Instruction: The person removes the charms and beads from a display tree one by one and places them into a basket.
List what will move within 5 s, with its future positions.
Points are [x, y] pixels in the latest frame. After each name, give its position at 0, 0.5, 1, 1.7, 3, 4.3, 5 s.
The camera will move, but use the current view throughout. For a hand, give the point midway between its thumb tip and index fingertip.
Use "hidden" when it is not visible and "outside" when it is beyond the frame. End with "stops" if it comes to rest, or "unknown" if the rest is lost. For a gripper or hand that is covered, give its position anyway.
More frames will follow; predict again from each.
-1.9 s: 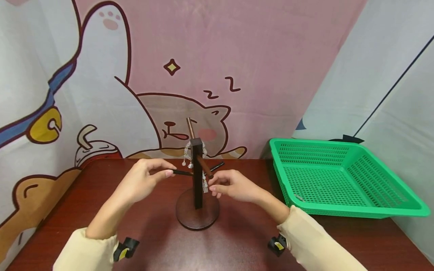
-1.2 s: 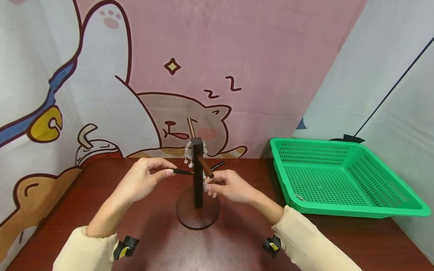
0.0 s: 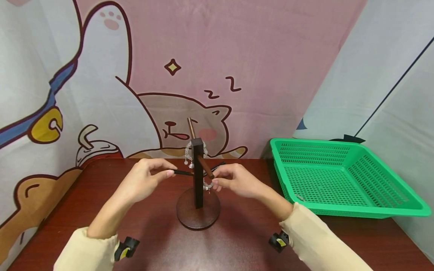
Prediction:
pale beaded charm bracelet: [208, 181] [211, 175] [216, 173] [220, 170] [229, 169] [269, 177] [302, 179]
right hand: [217, 184] [222, 180] [228, 176] [233, 171] [241, 170] [285, 179] [321, 182]

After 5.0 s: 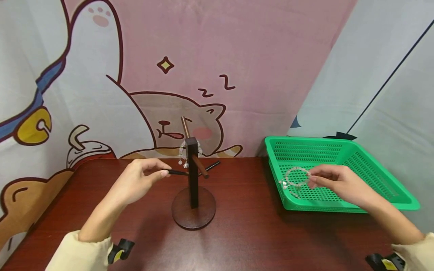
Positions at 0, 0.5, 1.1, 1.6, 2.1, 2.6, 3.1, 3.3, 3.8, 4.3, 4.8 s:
pale beaded charm bracelet: [296, 177] [308, 184] [295, 195] [295, 195] [295, 195] [295, 195] hidden hidden hidden hidden hidden
right hand: [315, 179] [324, 185] [323, 190] [313, 182] [288, 178] [262, 180] [237, 176] [229, 172] [220, 165] [222, 167] [225, 174]

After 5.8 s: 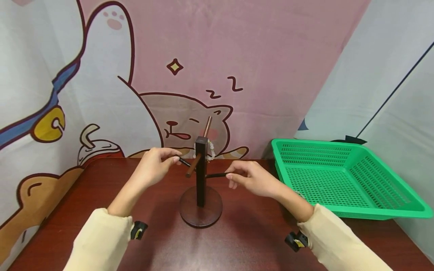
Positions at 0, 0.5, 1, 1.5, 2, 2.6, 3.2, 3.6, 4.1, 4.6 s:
left hand: [184, 158] [176, 163] [192, 176] [199, 173] [198, 174] [198, 174] [197, 173] [195, 169] [184, 164] [174, 157]
right hand: [231, 179] [231, 178] [231, 178] [231, 179] [231, 179] [230, 173] [235, 172] [237, 174] [239, 174] [240, 176]

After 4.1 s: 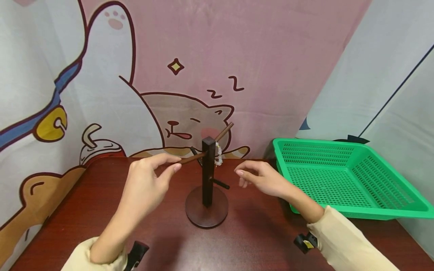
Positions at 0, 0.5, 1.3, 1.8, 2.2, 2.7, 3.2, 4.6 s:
pale beaded charm bracelet: [218, 153] [218, 153] [218, 153] [218, 153] [213, 155] [212, 155] [212, 155] [228, 143]
left hand: [185, 163] [175, 156] stops
right hand: [240, 174] [241, 176] [234, 168] [223, 164] [219, 163] [218, 162] [219, 161] [240, 148]

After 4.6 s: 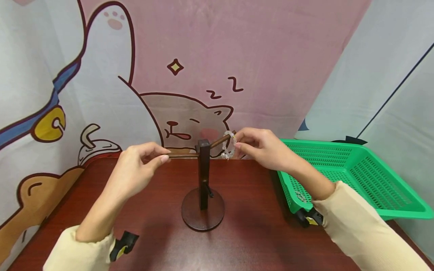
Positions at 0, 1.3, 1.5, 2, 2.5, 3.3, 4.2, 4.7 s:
pale beaded charm bracelet: [229, 145] [244, 158] [250, 161] [268, 165] [291, 169] [332, 186] [312, 201] [312, 201]
right hand: [239, 149] [256, 159] [261, 162] [281, 168] [306, 171] [346, 187] [348, 195] [343, 191]

